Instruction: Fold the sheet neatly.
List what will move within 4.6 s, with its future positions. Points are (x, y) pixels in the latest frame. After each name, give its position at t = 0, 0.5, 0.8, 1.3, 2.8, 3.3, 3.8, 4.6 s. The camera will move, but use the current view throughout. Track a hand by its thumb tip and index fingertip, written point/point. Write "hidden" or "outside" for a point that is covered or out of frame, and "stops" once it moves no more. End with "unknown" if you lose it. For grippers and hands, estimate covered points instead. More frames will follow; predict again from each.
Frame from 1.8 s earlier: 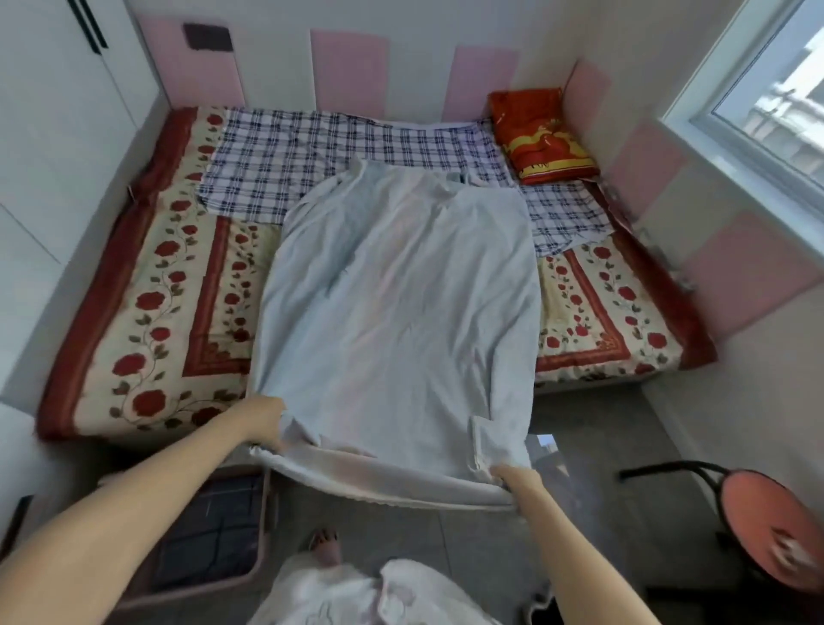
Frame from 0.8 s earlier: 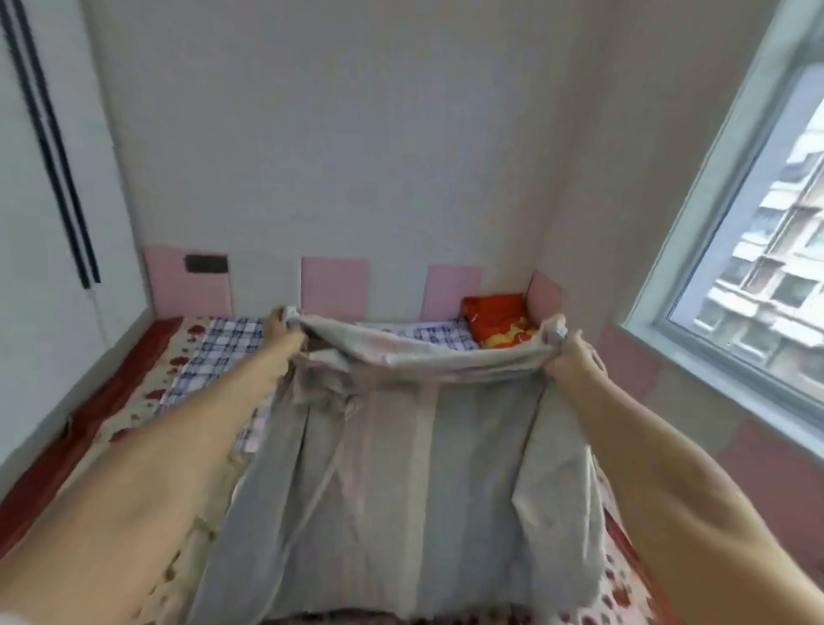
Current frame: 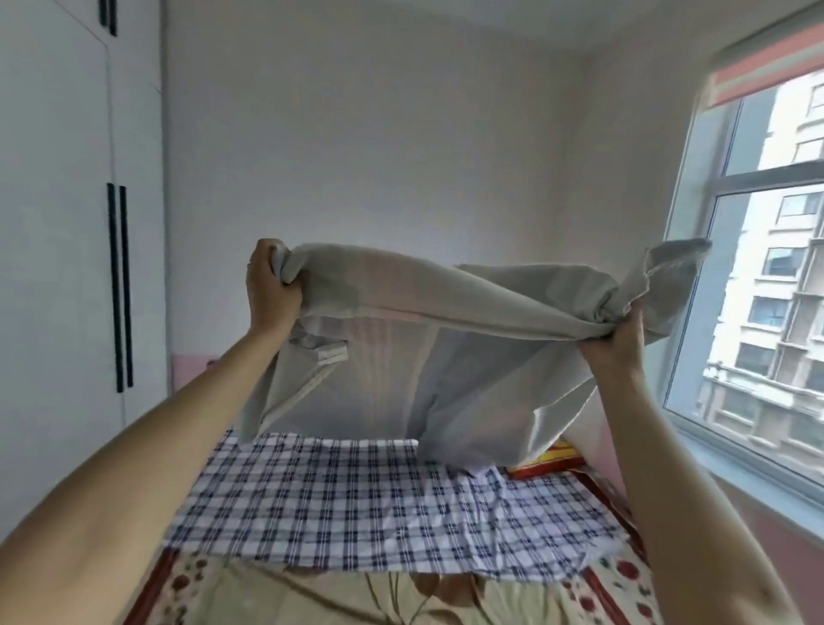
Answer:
pale striped bed sheet: (451, 354) (406, 610) outside outside outside outside outside outside
left hand: (283, 281)/(286, 261) outside outside outside outside outside outside outside
right hand: (629, 277)/(603, 268) outside outside outside outside (321, 603)/(313, 595) outside outside

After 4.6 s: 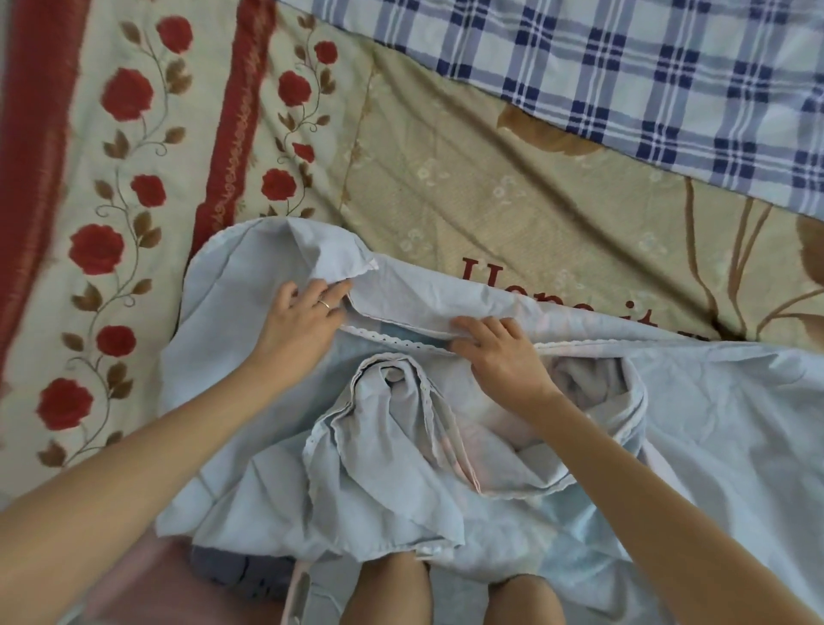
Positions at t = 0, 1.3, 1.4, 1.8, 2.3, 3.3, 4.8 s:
pale striped bed sheet: (438, 419) (508, 417) (515, 426) (545, 459) (585, 500) (604, 511) (655, 559)
left hand: (312, 338)/(328, 325) (526, 269)/(527, 258) (543, 311)/(524, 303) (471, 392)/(484, 379) (604, 467)/(624, 457) (636, 476)/(681, 441) (649, 487)/(675, 446)
right hand: (482, 354)/(459, 350) (534, 282)/(545, 265) (578, 339)/(582, 320) (714, 413)/(719, 402) (696, 494)/(687, 465) outside outside

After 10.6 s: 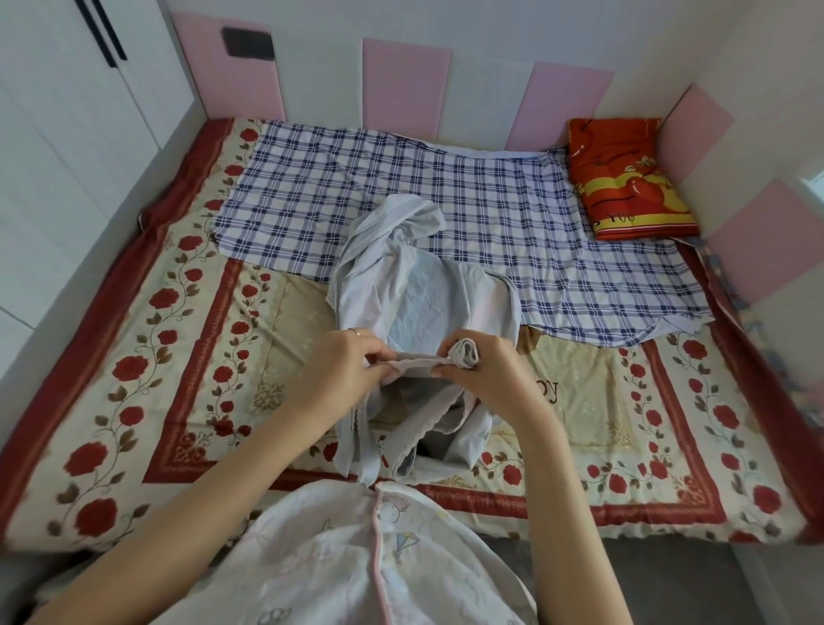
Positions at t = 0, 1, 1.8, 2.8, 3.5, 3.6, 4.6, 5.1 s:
pale striped bed sheet: (418, 329) (415, 326) (399, 414) (410, 400) outside outside (387, 504) (392, 425)
left hand: (398, 371)/(396, 355) (338, 360)/(344, 370) (249, 495)/(254, 494) (296, 463)/(289, 460) unknown
right hand: (435, 371)/(441, 362) (492, 360)/(464, 346) (518, 587)/(518, 587) (505, 552)/(522, 549) unknown

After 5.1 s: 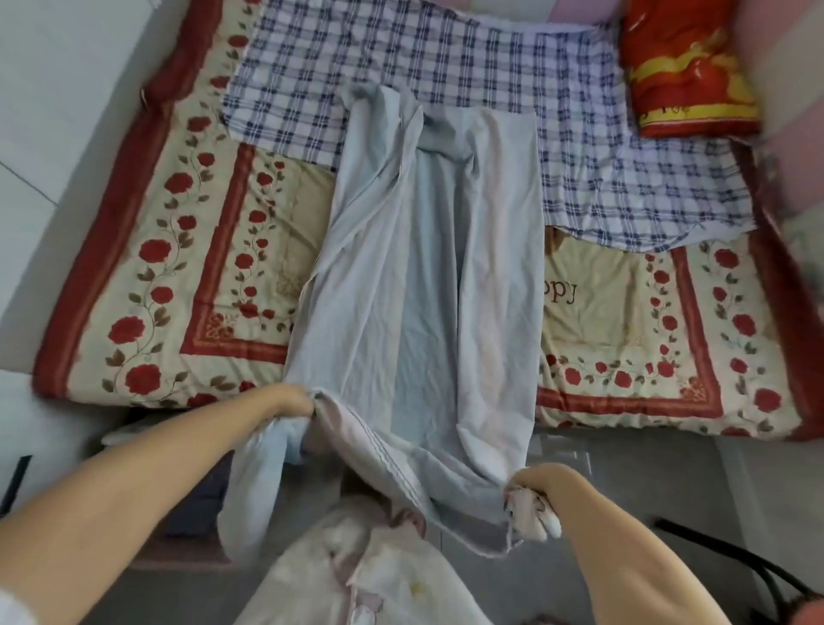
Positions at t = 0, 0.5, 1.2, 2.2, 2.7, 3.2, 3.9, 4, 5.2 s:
pale striped bed sheet: (412, 303) outside outside (394, 378) (399, 424) (403, 288) (463, 198) (486, 196) (528, 165)

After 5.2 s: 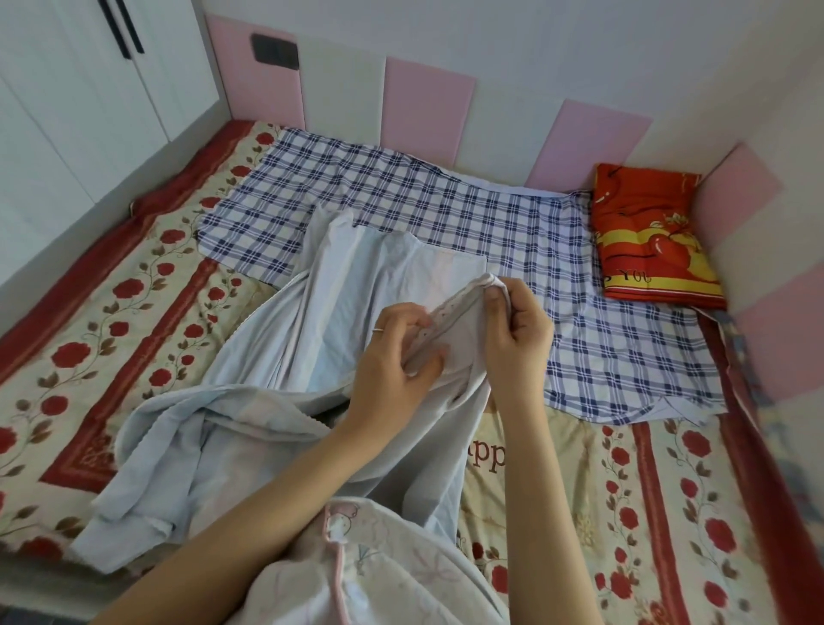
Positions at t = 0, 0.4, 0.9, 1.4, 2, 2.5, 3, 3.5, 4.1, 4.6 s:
pale striped bed sheet: (341, 393) (335, 383) (336, 363) (372, 334) (369, 354) (386, 345) (367, 368) (357, 378) (346, 336) (321, 317)
left hand: (443, 347)/(431, 325) (424, 327)/(420, 330) (435, 318)/(440, 295) (432, 331)/(423, 343) (404, 366)/(406, 375) (439, 377)/(429, 386) (430, 374)/(431, 377) (424, 383)/(423, 389) (418, 349)/(422, 353) (425, 280)/(419, 277)
right hand: (494, 285)/(487, 305) (495, 281)/(480, 299) (486, 272)/(474, 278) (464, 404)/(463, 399) (448, 423)/(443, 420) (492, 497)/(491, 498) (498, 369)/(499, 368) (498, 377)/(500, 376) (426, 353)/(421, 365) (425, 280)/(408, 288)

